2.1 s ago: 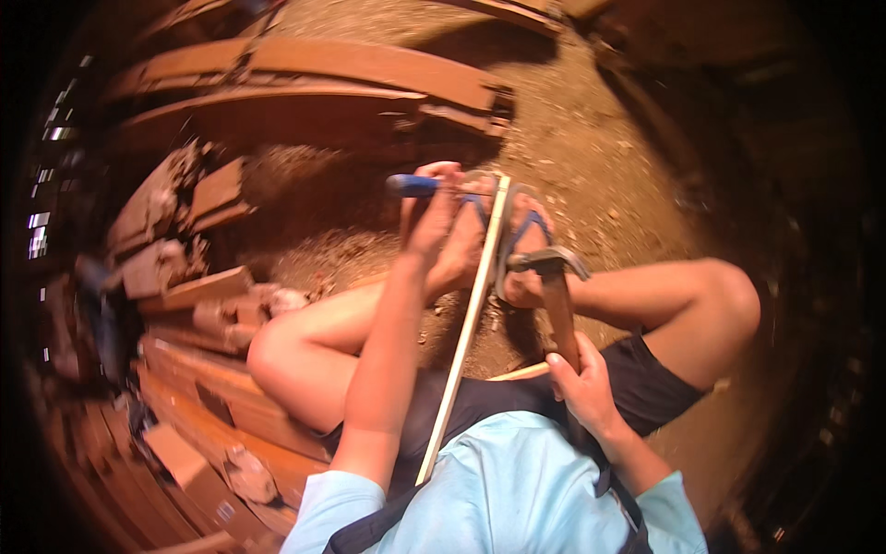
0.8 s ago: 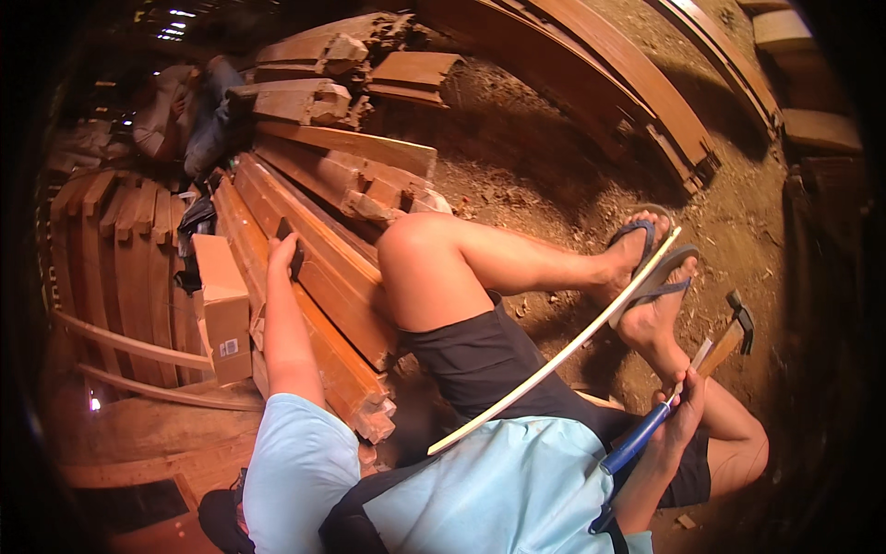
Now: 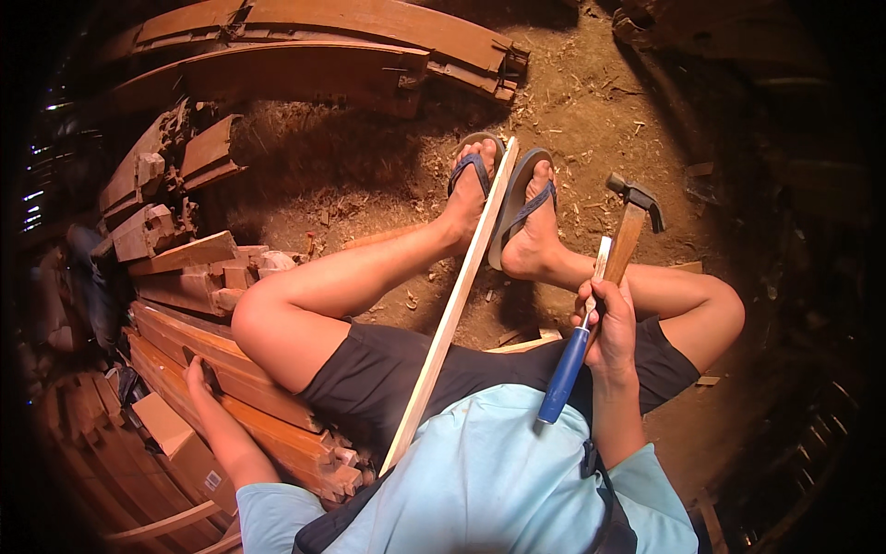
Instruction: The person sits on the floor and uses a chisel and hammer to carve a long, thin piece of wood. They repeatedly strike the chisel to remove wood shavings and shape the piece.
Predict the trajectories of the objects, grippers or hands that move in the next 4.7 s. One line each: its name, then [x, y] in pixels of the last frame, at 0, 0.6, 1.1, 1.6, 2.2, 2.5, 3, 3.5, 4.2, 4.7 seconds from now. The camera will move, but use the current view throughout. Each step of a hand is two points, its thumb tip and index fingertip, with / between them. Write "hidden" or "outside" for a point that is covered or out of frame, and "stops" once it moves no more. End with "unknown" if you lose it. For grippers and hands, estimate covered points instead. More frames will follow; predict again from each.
blue-handled chisel: [579, 339] [575, 340] [578, 334] [578, 330] [609, 333] [628, 381] [602, 409] [563, 348] [576, 339] [558, 330]
claw hammer with wooden handle: [622, 252] [614, 253] [616, 251] [603, 257] [639, 270] [681, 311] [676, 326] [610, 292] [623, 287] [598, 279]
long thin pale wood strip: [458, 299] [458, 299] [458, 299] [461, 306] [442, 247] [120, 192] [293, 189] [319, 269] [471, 129] [488, 150]
left hand: [196, 349]/[198, 352] [195, 350]/[199, 354] [184, 337]/[177, 346] [497, 270]/[474, 238] [457, 170]/[449, 158] [106, 120]/[118, 103] [352, 156]/[336, 143] [321, 265]/[334, 239] [424, 57]/[389, 52] [493, 207]/[477, 201]
right hand: [597, 278]/[601, 271] [591, 278]/[594, 268] [596, 275]/[599, 272] [589, 278]/[587, 273] [624, 281]/[624, 280] [664, 327]/[667, 309] [651, 353]/[654, 316] [594, 315]/[591, 283] [600, 305]/[604, 277] [575, 300]/[580, 274]

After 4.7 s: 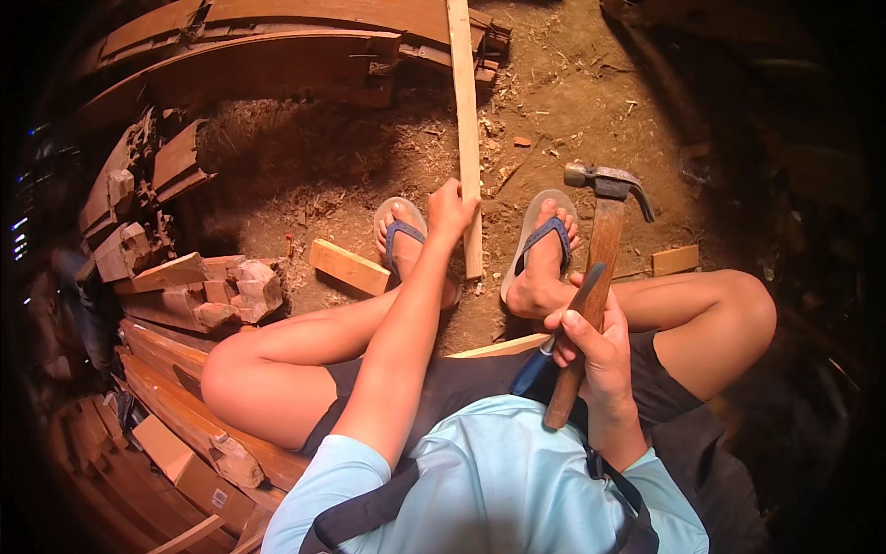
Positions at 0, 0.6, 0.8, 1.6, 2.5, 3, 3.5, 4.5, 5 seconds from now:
blue-handled chisel: [552, 341] [553, 344] [537, 334] [354, 420] [445, 227] [453, 234] [457, 236] [444, 214] [441, 214]
claw hammer with wooden handle: [594, 284] [598, 292] [598, 284] [481, 355] [579, 252] [570, 251] [565, 254] stops
long thin pale wood strip: [468, 136] [459, 116] stops
left hand: [476, 196]/[459, 191] [465, 191]/[437, 182] [489, 169]/[467, 148] [384, 503]/[315, 397] [468, 244]/[461, 225] [468, 250]/[463, 234] [474, 251]/[468, 233] [460, 228]/[438, 213] [461, 227]/[437, 209]
right hand: [570, 311]/[574, 276] [576, 311]/[580, 278] [590, 280]/[587, 252] [423, 332]/[430, 302] [568, 246]/[559, 247] [558, 248]/[554, 254] [555, 252]/[554, 259] stops

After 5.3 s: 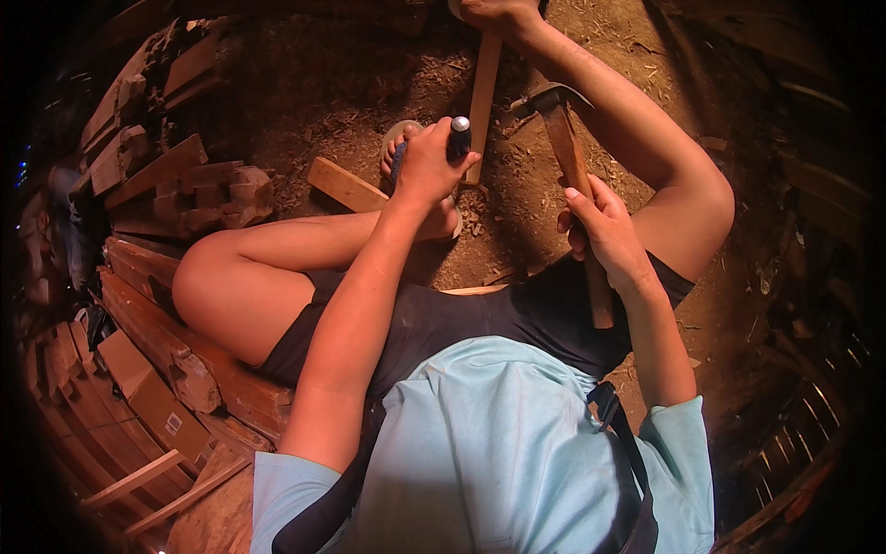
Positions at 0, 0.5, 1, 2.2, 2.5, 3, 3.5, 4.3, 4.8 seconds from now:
blue-handled chisel: [460, 138] [458, 143] [462, 164] [469, 173] [469, 165] [470, 159] [470, 167] [473, 179] [465, 172]
claw hammer with wooden handle: [581, 194] [580, 200] [569, 195] [534, 239] [536, 228] [552, 206] [543, 234] [534, 239] [622, 220]
left hand: [477, 155]/[455, 134] [480, 159]/[453, 125] [478, 171]/[451, 156] [485, 175]/[478, 163] [483, 175]/[476, 159] [483, 177]/[471, 164] [486, 179]/[475, 166] [486, 184]/[478, 175] [478, 187]/[472, 175]
right hand: [567, 187]/[562, 190] [566, 190]/[563, 198] [556, 194]/[554, 199] [534, 261]/[540, 236] [536, 262]/[543, 230] [547, 242]/[546, 219] [549, 260]/[553, 232] [542, 264]/[549, 250] [580, 279]/[578, 248]

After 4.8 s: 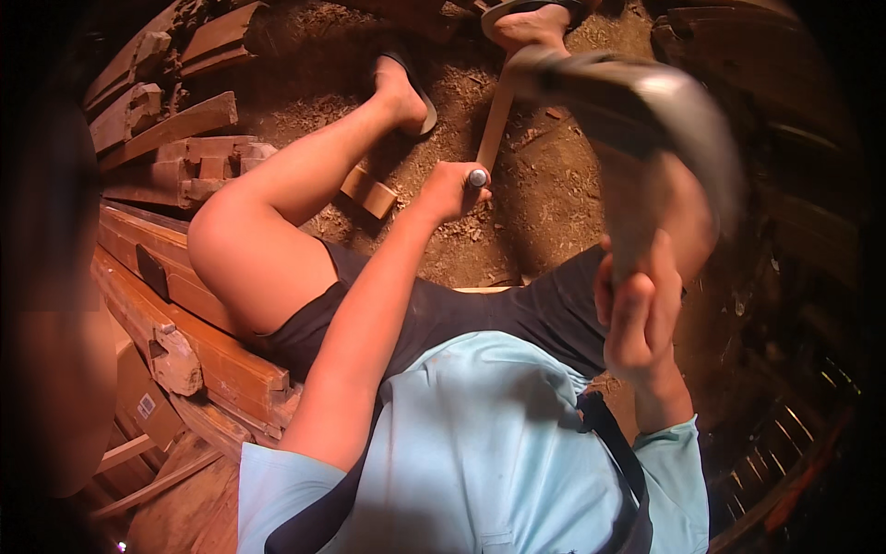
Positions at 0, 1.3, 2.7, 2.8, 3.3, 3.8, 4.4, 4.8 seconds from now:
blue-handled chisel: [478, 180] [485, 186] [430, 131] [442, 135] [457, 157] [447, 152] [448, 154] [454, 157]
claw hammer with wooden handle: [634, 222] [538, 245] [648, 225] [633, 227] [542, 232] [518, 258] stops
left hand: [488, 195]/[484, 183] [493, 195]/[491, 188] [447, 133]/[439, 128] [459, 143]/[451, 137] [477, 168]/[467, 159] [466, 160]/[456, 155] [465, 160]/[454, 155] [472, 165]/[461, 157]
right hand: [601, 266]/[595, 244] [545, 264]/[556, 251] [646, 237]/[624, 236] [626, 233]/[612, 238] [528, 244]/[540, 216] [454, 308]/[450, 298] [473, 324]/[463, 312] [452, 328]/[452, 313]

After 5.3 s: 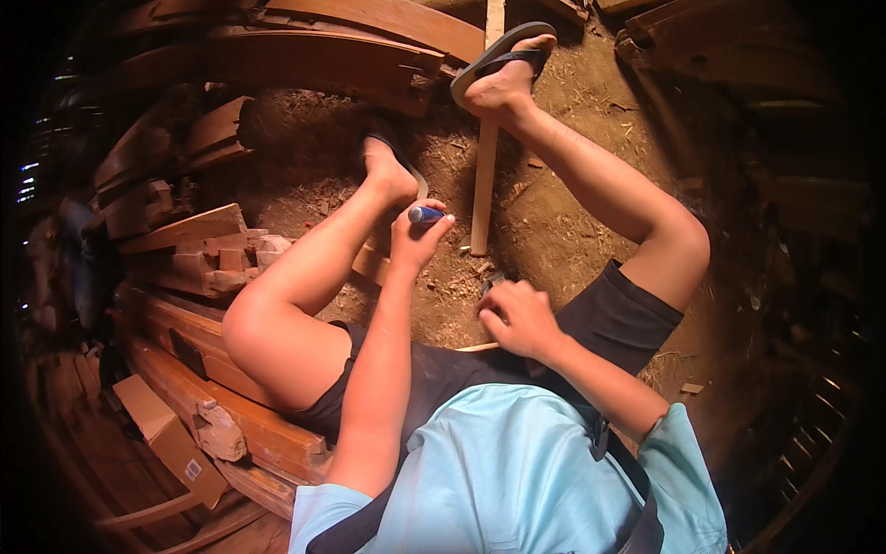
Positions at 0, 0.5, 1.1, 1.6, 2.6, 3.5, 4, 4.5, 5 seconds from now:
blue-handled chisel: [435, 217] [450, 207] [452, 201] [436, 196] [447, 206] [448, 202] [475, 218] [468, 215] [429, 201]
claw hammer with wooden handle: [507, 298] [521, 313] [540, 282] [540, 277] [545, 275] [542, 277] [572, 263] [529, 311] [559, 277]
left hand: [454, 218]/[443, 209] [470, 211]/[460, 202] [473, 199]/[461, 196] [456, 199]/[444, 192] [462, 207]/[445, 210] [465, 203]/[450, 199] [488, 215]/[474, 205] [487, 212]/[468, 203] [445, 197]/[432, 196]
right hand: [487, 321]/[487, 311] [513, 313]/[514, 269] [522, 269]/[524, 267] [527, 263]/[524, 258] [537, 269]/[532, 266] [532, 272]/[527, 269] [561, 314]/[565, 263] [541, 341]/[544, 304] [561, 307]/[558, 293]

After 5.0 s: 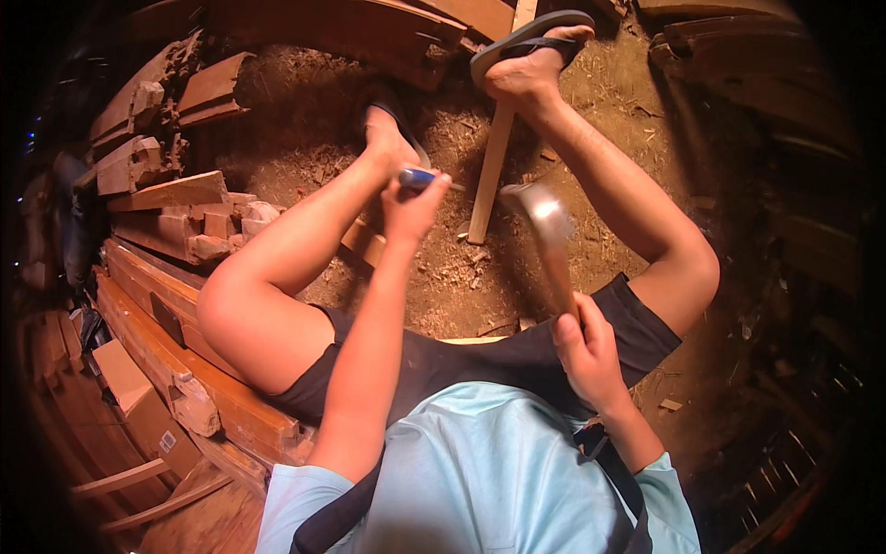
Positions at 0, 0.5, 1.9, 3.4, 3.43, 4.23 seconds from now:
blue-handled chisel: [431, 181] [462, 185] [453, 217] [467, 204] [470, 205] [476, 207]
claw hammer with wooden handle: [561, 284] [579, 285] [568, 286] [569, 280] [569, 280] hidden
left hand: [449, 180]/[435, 177] [481, 188]/[469, 168] [471, 222]/[461, 208] [481, 225]/[472, 209] stops
right hand: [560, 320]/[558, 302] [570, 296]/[564, 292] [563, 283]/[552, 274] [565, 272]/[554, 264] [565, 272]/[554, 264] unknown

